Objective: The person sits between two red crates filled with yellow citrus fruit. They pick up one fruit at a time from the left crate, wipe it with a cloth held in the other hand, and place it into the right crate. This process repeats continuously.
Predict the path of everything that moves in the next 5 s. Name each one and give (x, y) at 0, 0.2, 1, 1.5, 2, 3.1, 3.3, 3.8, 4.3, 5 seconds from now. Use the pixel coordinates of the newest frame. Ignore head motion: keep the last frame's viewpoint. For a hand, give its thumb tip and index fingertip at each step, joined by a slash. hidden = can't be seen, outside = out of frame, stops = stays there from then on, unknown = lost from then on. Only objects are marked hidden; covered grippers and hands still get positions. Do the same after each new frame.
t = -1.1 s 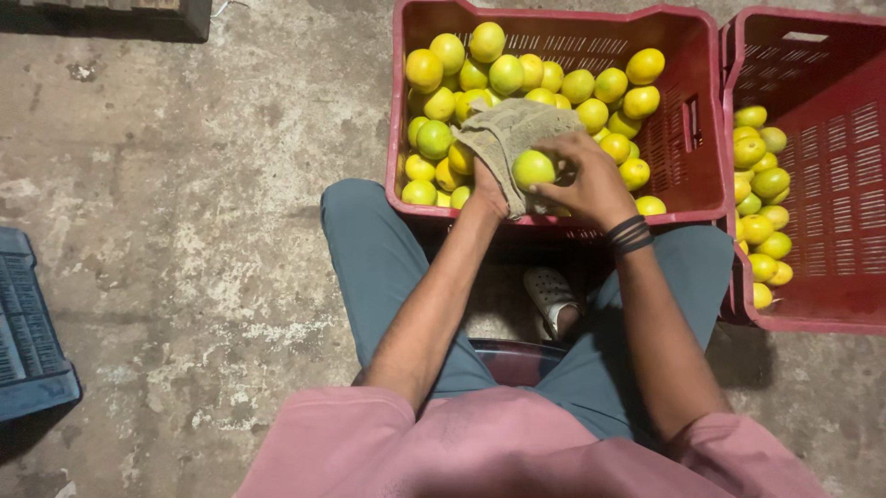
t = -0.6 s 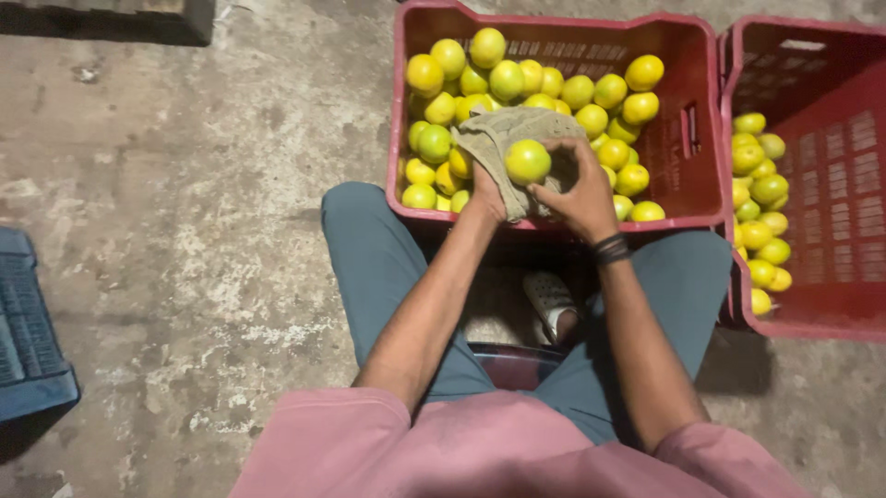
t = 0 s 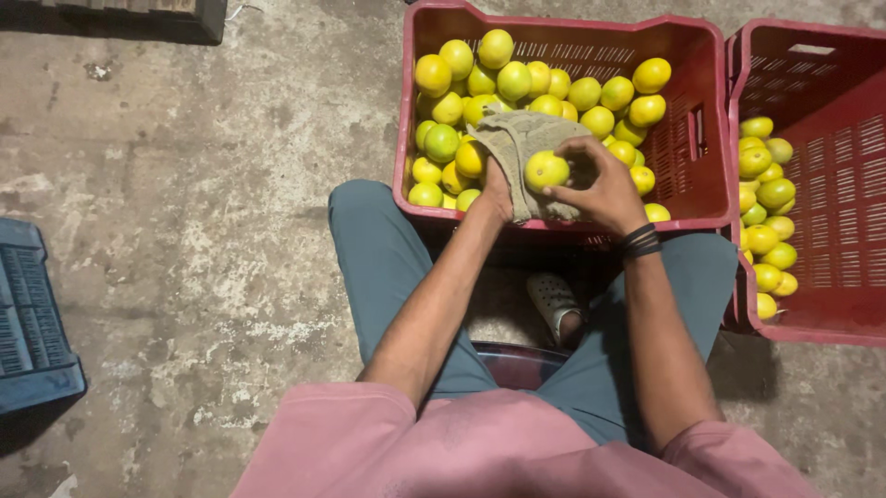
yellow citrus fruit: (545, 172) (552, 158) (546, 164) (537, 167) (541, 167) (535, 174) (542, 165) (539, 169) (544, 167) (658, 186)
left hand: (504, 129)/(552, 132) (508, 133)/(549, 131) (513, 128)/(555, 130) (501, 128)/(541, 124) (496, 128)/(542, 123) (497, 126)/(548, 125) (499, 129)/(546, 124) (490, 125)/(540, 120) (505, 126)/(553, 129) (488, 122)/(538, 115)
right hand: (545, 191)/(560, 153) (555, 180)/(569, 140) (553, 188)/(549, 142) (541, 189)/(553, 148) (547, 176)/(565, 145) (543, 202)/(537, 147) (543, 188)/(553, 147) (540, 192)/(545, 145) (557, 173)/(564, 134) (650, 223)/(645, 192)

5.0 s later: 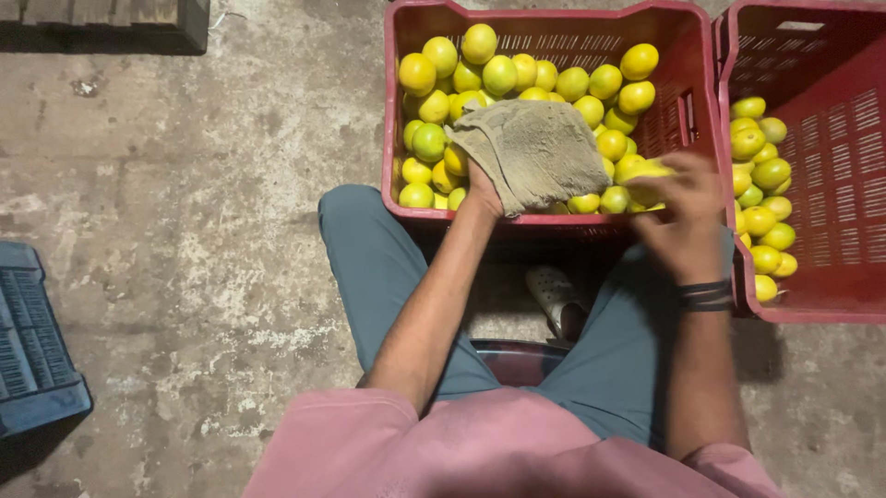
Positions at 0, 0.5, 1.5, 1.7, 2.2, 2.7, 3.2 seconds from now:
yellow citrus fruit: (648, 181) (795, 201) stops
yellow citrus fruit: (500, 75) (500, 75) (529, 172) (528, 174) (531, 167) stops
left hand: (476, 120)/(526, 111) (481, 123)/(530, 116) (485, 124)/(533, 116) (485, 124)/(536, 119) (483, 125)/(531, 119) (481, 125)/(529, 118) (485, 123)/(540, 123)
right hand: (643, 217)/(636, 186) (631, 106)/(639, 78) (525, 197)/(530, 151) (524, 182)/(546, 167) (527, 181)/(544, 157) (538, 186)/(551, 156) (549, 145)/(553, 172)

